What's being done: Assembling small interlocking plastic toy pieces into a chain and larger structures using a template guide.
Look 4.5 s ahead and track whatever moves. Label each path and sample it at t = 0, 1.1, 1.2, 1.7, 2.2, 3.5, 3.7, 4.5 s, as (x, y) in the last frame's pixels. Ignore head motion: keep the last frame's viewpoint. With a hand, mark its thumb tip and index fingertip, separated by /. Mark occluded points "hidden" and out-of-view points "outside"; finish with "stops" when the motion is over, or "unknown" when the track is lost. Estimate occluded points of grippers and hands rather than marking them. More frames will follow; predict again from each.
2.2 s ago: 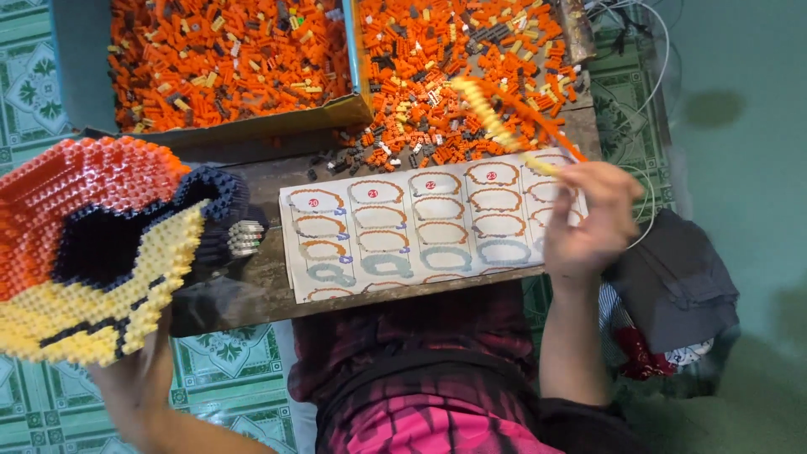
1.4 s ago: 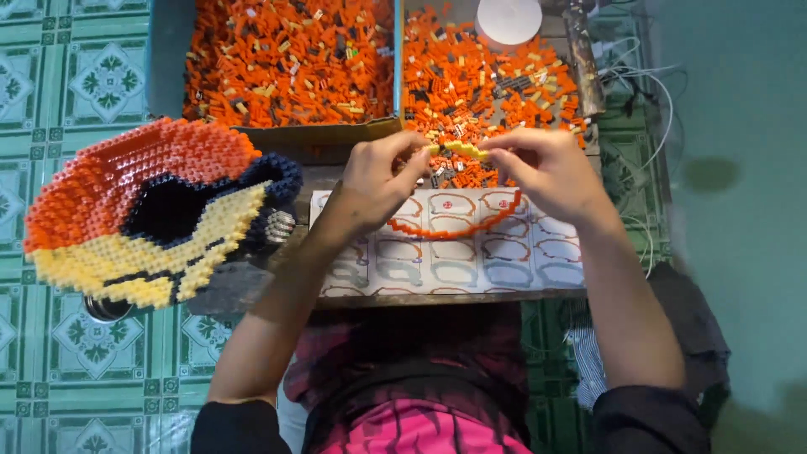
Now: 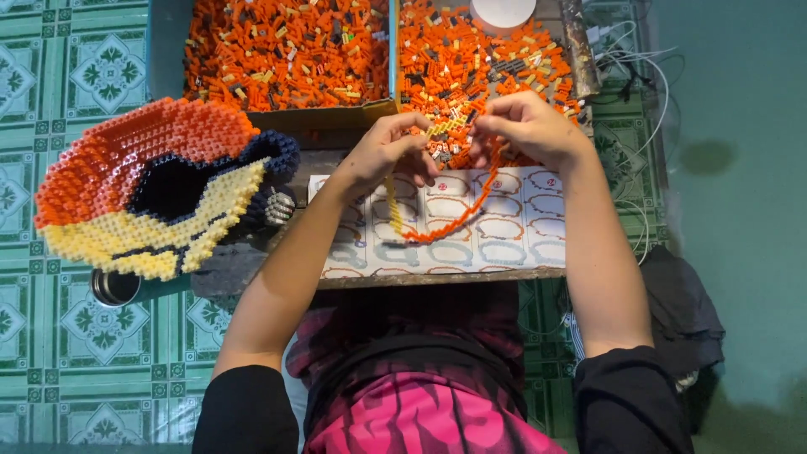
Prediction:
long curved orange brick chain: (472, 212) (477, 231) (477, 230) (485, 226) (487, 226) (495, 229) stops
yellow brick strip with a dark piece: (393, 208) (389, 234) stops
short yellow brick strip: (445, 127) (441, 150) (442, 149) (441, 147) (444, 148) (420, 132) (422, 132) (428, 126)
left hand: (426, 138)/(439, 136) (436, 145)/(438, 163) (435, 144)/(438, 164) (434, 145)/(437, 164) (437, 147)/(437, 167) (435, 131)/(435, 128) stops
right hand: (473, 126)/(473, 138) (450, 140)/(455, 161) (450, 139)/(455, 161) (451, 127)/(458, 152) (456, 120)/(456, 151) (448, 128)/(443, 130) (455, 118)/(450, 103) (454, 125)/(448, 122)

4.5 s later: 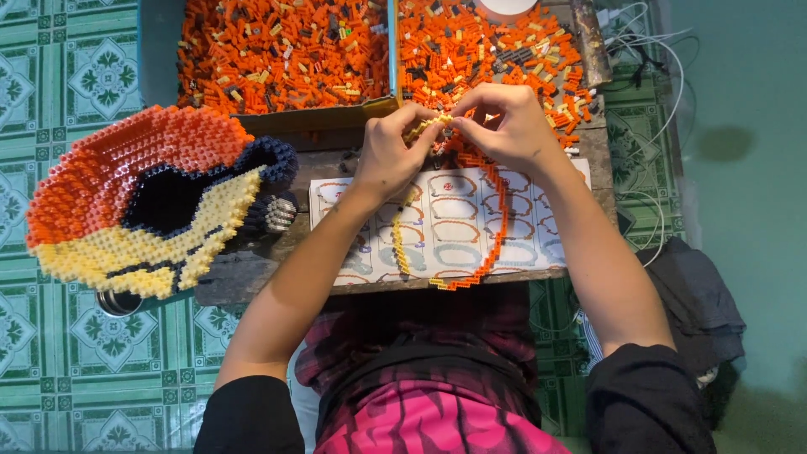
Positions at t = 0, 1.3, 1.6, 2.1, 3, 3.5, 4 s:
left hand: (439, 126)/(440, 121) (439, 127)/(442, 120) (431, 122)/(435, 116) (442, 129)/(450, 118) (436, 126)/(447, 111) (433, 135)/(447, 102) (436, 132)/(451, 100)

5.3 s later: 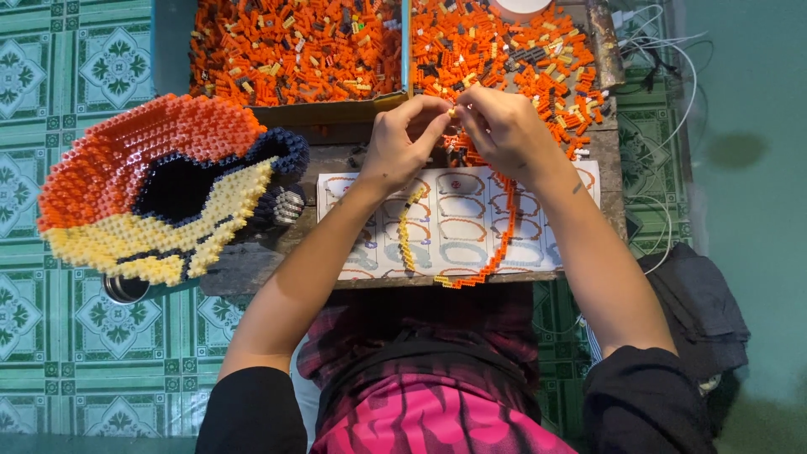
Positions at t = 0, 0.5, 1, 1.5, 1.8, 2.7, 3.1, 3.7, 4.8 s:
yellow brick strip with a dark piece: (403, 230) (403, 230) (403, 230) (403, 230) (403, 230) (454, 157) (430, 157) (435, 125) (433, 124)
left hand: (450, 116)/(453, 110) (445, 119)/(454, 111) (448, 123)/(454, 112) (447, 118)/(449, 105) (438, 156)/(421, 159) (459, 134)/(463, 128) (450, 126)/(448, 127) (443, 118)/(451, 112) (446, 126)/(452, 120)
right hand: (461, 109)/(460, 113) (461, 109)/(453, 117) (461, 106)/(457, 120) (468, 112)/(485, 125) (460, 122)/(477, 128) (469, 100)/(475, 123) (467, 96)/(468, 122) (461, 105)/(476, 129) (456, 112)/(468, 132)

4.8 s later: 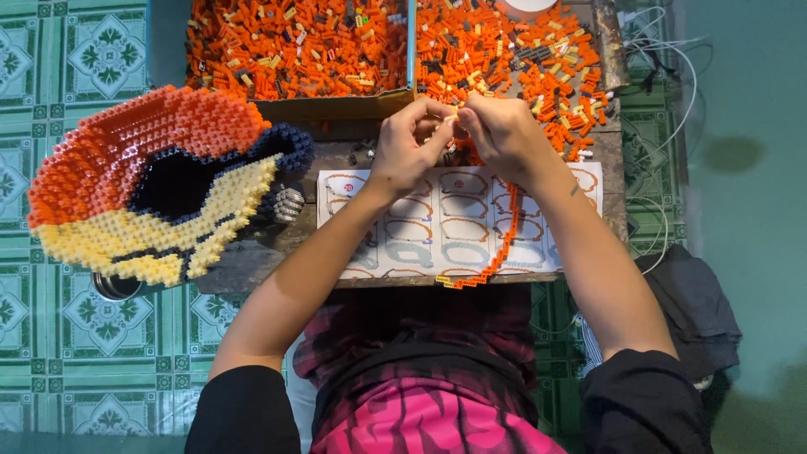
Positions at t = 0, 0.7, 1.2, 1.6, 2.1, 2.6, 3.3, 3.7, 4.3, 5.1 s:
left hand: (450, 124)/(456, 117) (455, 125)/(461, 116) (456, 124)/(465, 107) (452, 123)/(462, 115) (452, 127)/(457, 111) (457, 129)/(460, 116) (445, 122)/(455, 100) (452, 123)/(462, 112) (442, 119)/(451, 101) (453, 124)/(451, 112)

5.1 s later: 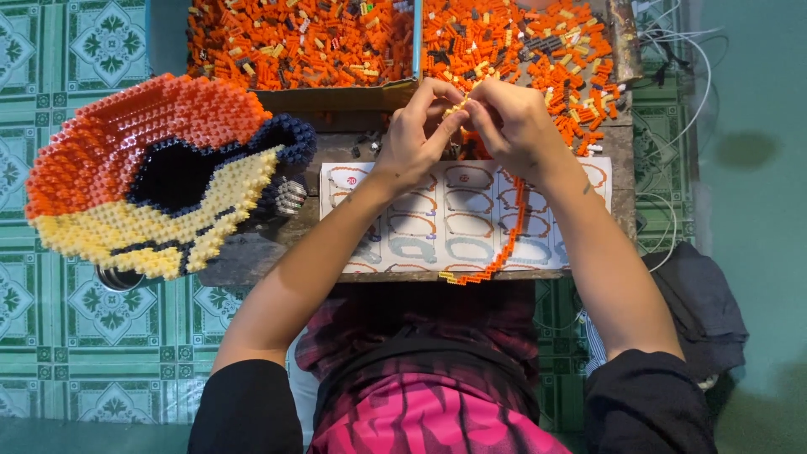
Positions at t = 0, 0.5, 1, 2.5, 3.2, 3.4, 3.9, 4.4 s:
long curved orange brick chain: (520, 221) (520, 221) (520, 221) (520, 221) (520, 221) (519, 219) (511, 144) (500, 146)
left hand: (461, 113)/(459, 100) (454, 108)/(456, 96) (456, 112)/(463, 98) (458, 112)/(464, 102) (487, 148)/(494, 139) (493, 176)/(517, 156) (450, 123)/(448, 117) (457, 129)/(456, 131)
right hand: (468, 103)/(472, 113) (468, 103)/(474, 114) (468, 100)/(471, 106) (461, 100)/(466, 100) (493, 74)/(518, 104) (495, 74)/(520, 106) (491, 96)/(482, 112) (484, 128)/(481, 133)

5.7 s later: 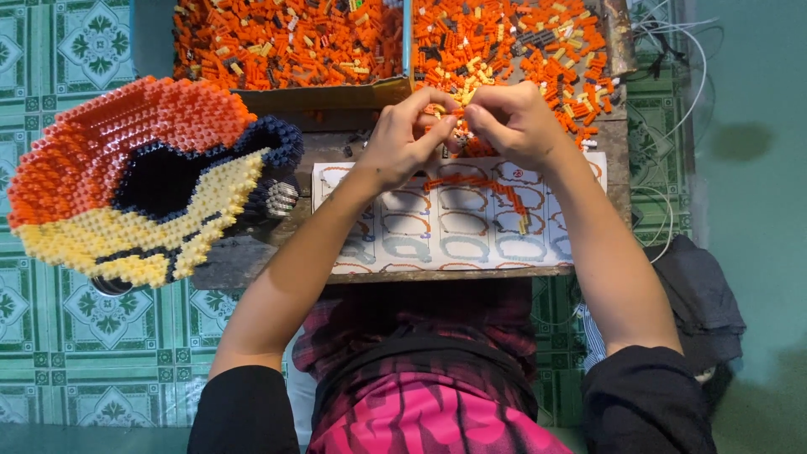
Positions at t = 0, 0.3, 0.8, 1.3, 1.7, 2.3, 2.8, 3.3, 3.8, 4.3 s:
left hand: (449, 123)/(457, 116) (452, 123)/(460, 131) (456, 123)/(455, 118) (457, 119)/(454, 105) (442, 129)/(447, 97) (450, 122)/(452, 119) (449, 114)/(455, 105) stops
right hand: (468, 117)/(477, 135) (469, 114)/(481, 132) (471, 118)/(479, 134) (470, 92)/(489, 113) (458, 116)/(455, 116) (467, 103)/(475, 115) (461, 98)/(467, 104) (463, 96)/(469, 98) (462, 103)/(459, 98) (467, 104)/(457, 98)

